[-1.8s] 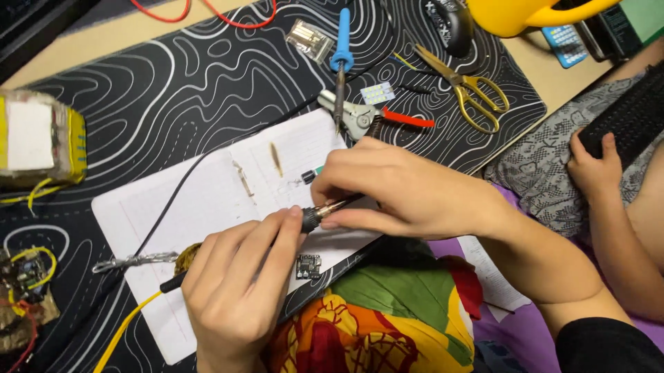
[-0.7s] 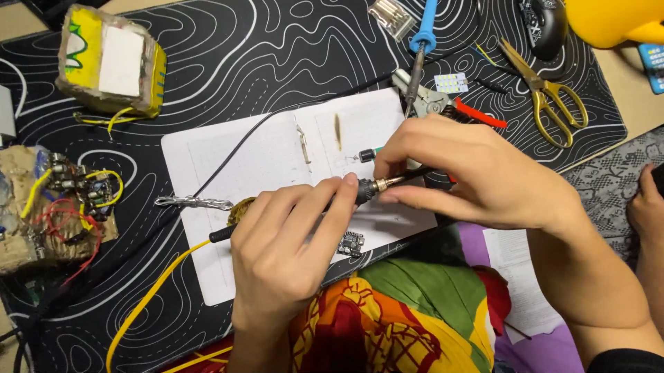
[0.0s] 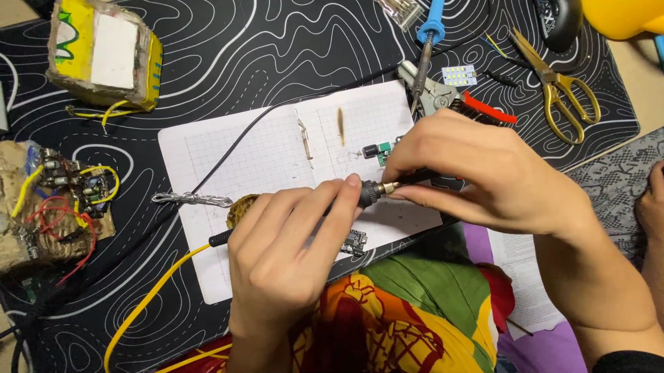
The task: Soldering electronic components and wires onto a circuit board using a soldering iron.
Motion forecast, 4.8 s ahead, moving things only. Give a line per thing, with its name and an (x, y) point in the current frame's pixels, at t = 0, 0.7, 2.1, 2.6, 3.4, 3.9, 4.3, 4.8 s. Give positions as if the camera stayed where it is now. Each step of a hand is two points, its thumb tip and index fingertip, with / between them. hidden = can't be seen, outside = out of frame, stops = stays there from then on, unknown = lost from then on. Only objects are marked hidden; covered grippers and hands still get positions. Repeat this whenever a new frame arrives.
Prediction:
blue soldering iron with black grip and yellow cord: (347, 198) (322, 200) (308, 215) (315, 217) (320, 220) (323, 222) (331, 215) (344, 207)
metal soldering tip with sleeve: (407, 180) (439, 156) (353, 136) stops
black collar nut with threaded metal tube: (370, 193) (349, 190) (337, 206) (342, 208) (346, 212) (349, 214) (371, 201) (378, 196)
left hand: (358, 204)/(357, 183) (339, 201)/(334, 183) (323, 220)/(319, 202) (323, 220)/(324, 203) (335, 224)/(324, 203) (342, 229)/(323, 203) (328, 227)/(315, 201) (334, 220)/(327, 196)
right hand: (402, 198)/(394, 177) (424, 183)/(417, 157) (393, 199)/(391, 187) (381, 206)/(380, 192) (392, 210)/(403, 198) (393, 208)/(403, 196) (423, 192)/(429, 172) (396, 216)/(387, 182)

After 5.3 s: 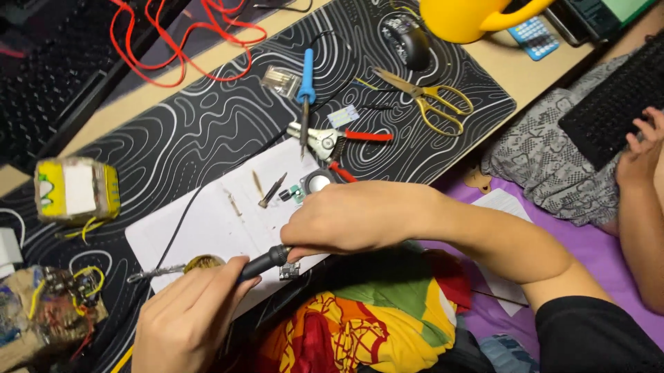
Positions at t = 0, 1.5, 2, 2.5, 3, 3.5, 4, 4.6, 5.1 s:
blue soldering iron with black grip and yellow cord: (253, 268) (251, 259) (247, 273) (257, 272) (255, 281) (248, 262) (253, 291) (236, 305) (202, 314)
black collar nut with threaded metal tube: (280, 254) (291, 238) (283, 257) (282, 262) (282, 269) (272, 250) (281, 276) (289, 268) (302, 225)
left hand: (252, 283)/(240, 262) (214, 287)/(202, 285) (246, 283)/(226, 281) (233, 293)/(243, 261) (257, 297)/(243, 305) (240, 275)/(232, 255) (226, 297)/(229, 281) (237, 317)/(223, 309) (210, 319)/(193, 303)
right hand: (298, 259)/(315, 243) (292, 257)/(297, 236) (286, 277)/(310, 249) (286, 276)/(306, 255) (293, 276)/(303, 255) (288, 259)/(296, 239) (290, 291)/(280, 267) (282, 251)/(277, 250) (302, 235)/(289, 219)

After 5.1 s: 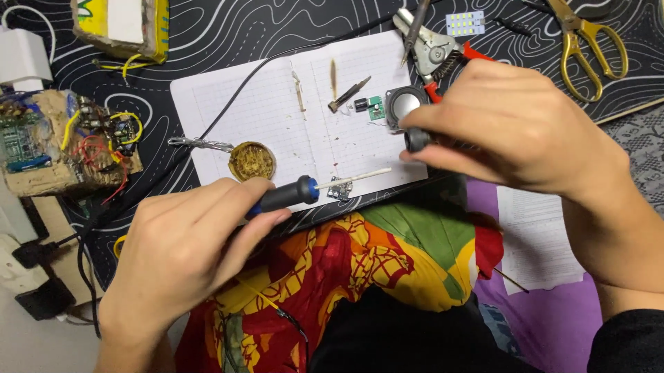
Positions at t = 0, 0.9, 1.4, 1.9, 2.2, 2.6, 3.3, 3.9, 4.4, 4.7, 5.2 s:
blue soldering iron with black grip and yellow cord: (272, 200) (263, 175) (316, 173) (373, 170) (373, 184) (375, 192) (387, 210) (376, 166) (387, 199) (388, 201) (366, 210)
black collar nut with threaded metal tube: (417, 139) (344, 79) stops
left hand: (279, 208)/(265, 184) (262, 195)/(256, 161) (289, 231)/(263, 188) (315, 260)/(309, 241) (330, 262)/(325, 240) (336, 274)/(352, 261) (336, 251)/(328, 240) (336, 258)/(332, 235) (335, 255)/(337, 254) (339, 261)/(343, 251) (340, 271)/(333, 247)
right hand: (414, 152)/(410, 125) (341, 151)/(332, 130) (347, 162)/(336, 131) (377, 185)/(358, 165) (373, 195)/(360, 184) (381, 202)/(361, 198) (374, 224)/(372, 199) (387, 172)/(368, 168) (379, 213)/(372, 194) (382, 215)/(374, 200) (358, 224)/(350, 213)

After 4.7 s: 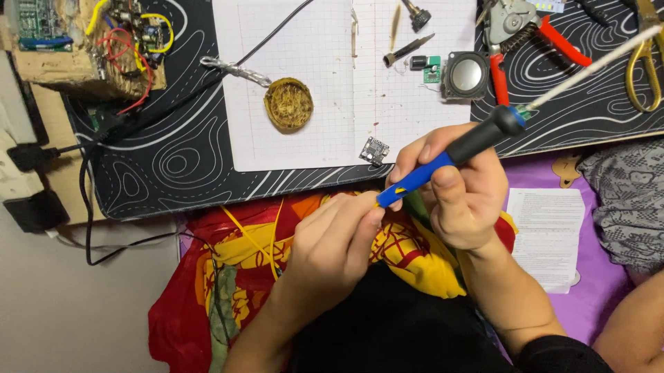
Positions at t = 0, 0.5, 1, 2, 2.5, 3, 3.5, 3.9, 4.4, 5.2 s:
blue soldering iron with black grip and yellow cord: (451, 155) (415, 165) (380, 222) (397, 207) (405, 212) (425, 213) (404, 196) (410, 196) (411, 198) (418, 195)
left hand: (380, 213)/(389, 202) (374, 226)/(370, 200) (375, 176)/(389, 175) (397, 176)/(394, 173) (410, 184)/(407, 172) (422, 192)/(415, 188) (397, 147)/(387, 162) (409, 149)/(398, 165) (410, 150)/(397, 170) (407, 163)/(410, 161)
right hand: (444, 169)/(429, 155) (405, 178)/(396, 166) (377, 250)/(368, 255) (418, 189)/(395, 172) (425, 188)/(401, 189) (416, 166)/(414, 223) (423, 179)/(397, 170) (424, 164)/(390, 170) (422, 173)/(401, 184) (432, 170)/(411, 184)

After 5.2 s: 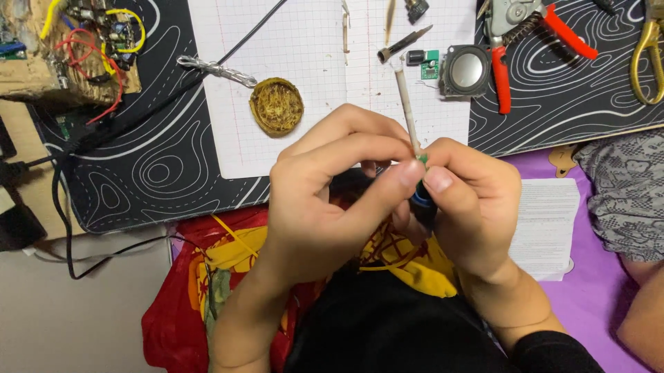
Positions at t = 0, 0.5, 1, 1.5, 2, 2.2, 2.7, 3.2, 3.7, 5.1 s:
blue soldering iron with black grip and yellow cord: (421, 203) (428, 195) (430, 181) (432, 171) (412, 195) (421, 197) (430, 208) (439, 217) (438, 218) (437, 241)
left hand: (411, 172)/(414, 169) (421, 170)/(420, 156) (409, 166)/(416, 150) (404, 178)/(403, 159) (402, 177)/(402, 168) (412, 178)/(410, 168) (414, 185)/(416, 174) (427, 201)/(425, 186) (427, 201)/(426, 186) (396, 200)/(395, 175)
right hand: (436, 175)/(413, 188) (434, 169)/(415, 169) (421, 182)/(416, 161) (412, 173)/(421, 158) (421, 175)/(417, 173) (430, 172)/(423, 177) (435, 181)/(428, 183) (443, 195)/(429, 191) (444, 194)/(428, 190) (442, 203)/(413, 222)

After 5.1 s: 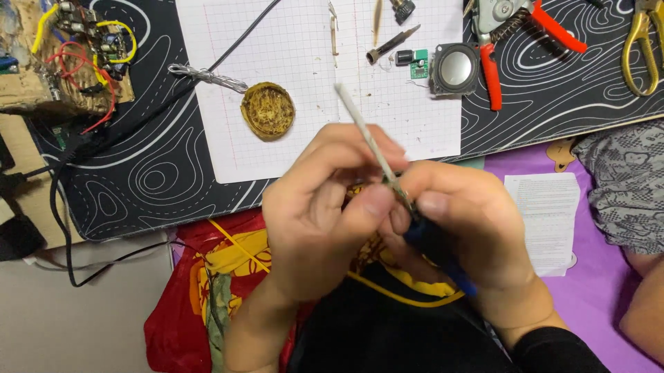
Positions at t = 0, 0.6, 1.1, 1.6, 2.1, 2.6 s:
blue soldering iron with black grip and yellow cord: (427, 238) (408, 231) (406, 225) (402, 222) (397, 225) (391, 226)
left hand: (385, 198)/(383, 174) (371, 173)/(377, 184) (371, 169)/(377, 175) (379, 197)/(375, 181) (358, 170)/(369, 178) (355, 158)/(355, 167)
right hand: (432, 200)/(404, 220) (416, 194)/(389, 212) (414, 192)/(390, 213) (407, 188)/(384, 213) (401, 186)/(381, 218) (395, 191)/(379, 225)

